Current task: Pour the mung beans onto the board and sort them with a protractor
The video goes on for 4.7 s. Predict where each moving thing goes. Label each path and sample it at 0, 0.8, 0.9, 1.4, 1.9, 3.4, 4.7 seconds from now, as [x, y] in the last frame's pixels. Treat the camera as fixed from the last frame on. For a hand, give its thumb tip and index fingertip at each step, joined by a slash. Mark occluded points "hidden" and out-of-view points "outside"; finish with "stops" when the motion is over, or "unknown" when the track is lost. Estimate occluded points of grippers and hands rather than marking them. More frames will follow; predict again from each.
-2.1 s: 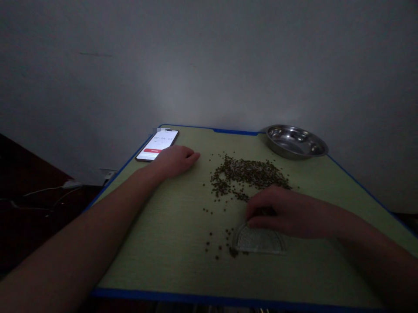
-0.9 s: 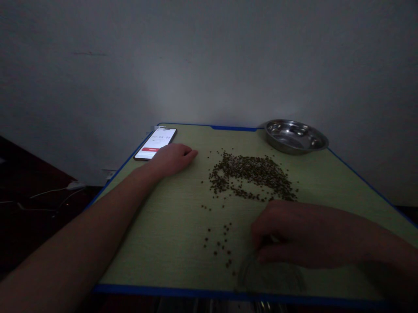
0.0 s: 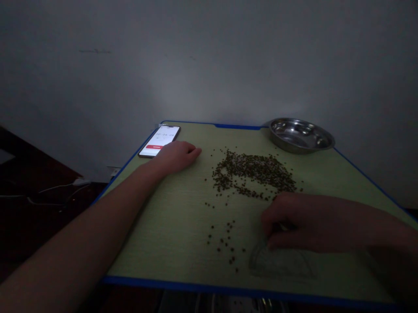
clear plastic protractor: [282, 259] [263, 271] [267, 272] [247, 263] [259, 216] [192, 243] [268, 220]
right hand: [269, 246]/[271, 246] [253, 258]/[258, 259] [256, 259]/[261, 261] [243, 249]/[248, 257] [253, 201]/[260, 209] [183, 236]/[185, 235] [256, 211]/[263, 220]

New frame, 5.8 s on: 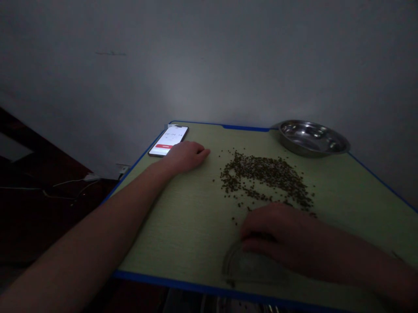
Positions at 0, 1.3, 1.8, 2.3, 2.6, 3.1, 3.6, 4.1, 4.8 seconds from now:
clear plastic protractor: [253, 263] hidden [290, 193] [293, 187] [291, 185] [346, 178] [333, 169] [312, 167] [313, 162]
pile of mung beans: [263, 180] [263, 180] [257, 178] [256, 178] [255, 178] stops

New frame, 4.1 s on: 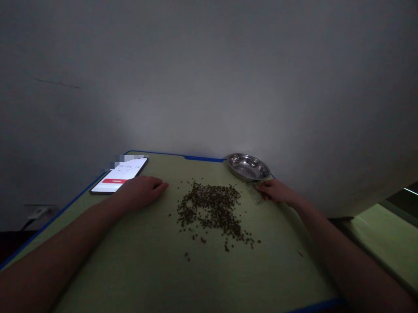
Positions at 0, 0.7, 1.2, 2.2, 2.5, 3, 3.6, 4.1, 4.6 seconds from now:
clear plastic protractor: [257, 193] [255, 190] [239, 185] [188, 186] [196, 182] [184, 202] [180, 218] [228, 201] [245, 250]
pile of mung beans: [210, 208] [210, 208] [210, 208] [207, 213] [208, 211] [206, 218] [210, 213] [216, 212] [216, 212]
right hand: [256, 190]/[255, 189] [253, 181]/[256, 188] [244, 182]/[242, 185] [195, 190]/[195, 187] [206, 182]/[203, 186] [195, 197]/[193, 201] [188, 213]/[187, 216] [232, 198]/[227, 201] [245, 239]/[239, 242]

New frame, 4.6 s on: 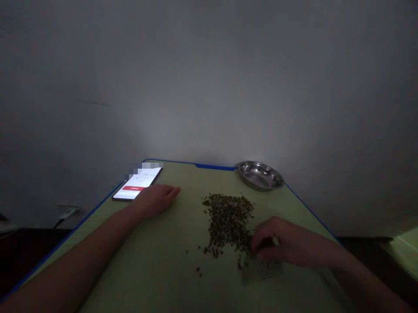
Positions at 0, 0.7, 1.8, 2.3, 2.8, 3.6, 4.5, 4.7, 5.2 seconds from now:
clear plastic protractor: [261, 269] [244, 206] [250, 229] [251, 235] [251, 239] [246, 239] [252, 229] [254, 230] [268, 239]
stainless steel bowl: [260, 176] [260, 176] [260, 176] [264, 175] [227, 167] [150, 162] [147, 162] stops
left hand: [180, 189]/[173, 201] [179, 190]/[173, 201] [196, 170]/[189, 181] [251, 172]/[247, 183] [208, 166]/[206, 173] [126, 161]/[122, 173] [131, 146]/[128, 153] [176, 177]/[171, 182] [183, 197]/[178, 202]
right hand: [261, 257]/[254, 259] [243, 201]/[241, 202] [251, 222]/[249, 220] [252, 240]/[247, 235] [252, 241]/[250, 238] [247, 237]/[247, 236] [249, 225]/[251, 225] [251, 223]/[254, 224] [263, 230]/[268, 231]

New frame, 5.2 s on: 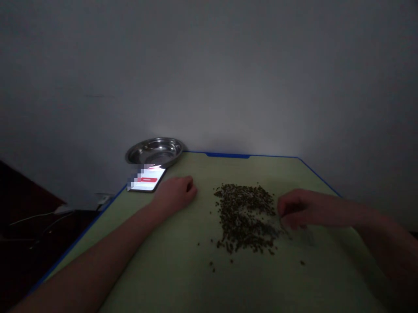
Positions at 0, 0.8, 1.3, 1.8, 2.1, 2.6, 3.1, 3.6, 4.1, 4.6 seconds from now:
clear plastic protractor: [289, 235] [282, 244] [283, 249] [293, 251] [292, 249] [345, 284] [323, 299] [315, 303] [299, 304] [283, 310]
right hand: [283, 224]/[289, 226] [279, 236]/[283, 235] [281, 242]/[282, 241] [288, 247]/[288, 245] [287, 244]/[289, 242] [332, 267]/[329, 267] [313, 277]/[311, 280] [305, 278]/[302, 282] [289, 279]/[286, 281] [277, 285]/[274, 289]

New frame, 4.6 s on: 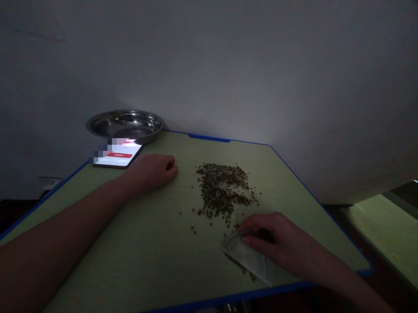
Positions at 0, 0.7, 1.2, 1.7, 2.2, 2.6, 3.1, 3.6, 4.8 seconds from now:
clear plastic protractor: [249, 256] [238, 288] [243, 278] [225, 285] [247, 218] [238, 197] [226, 170] [216, 183] [228, 178]
pile of mung beans: [223, 190] [223, 190] [223, 190] [223, 190] [223, 190] [223, 190] [219, 190] [215, 194] [219, 191]
right hand: [246, 240]/[243, 244] [235, 270]/[232, 276] [241, 261]/[238, 266] [221, 278]/[218, 280] [241, 204]/[242, 212] [233, 189]/[233, 194] [227, 164]/[225, 168] [214, 178]/[212, 182] [227, 172]/[226, 178]

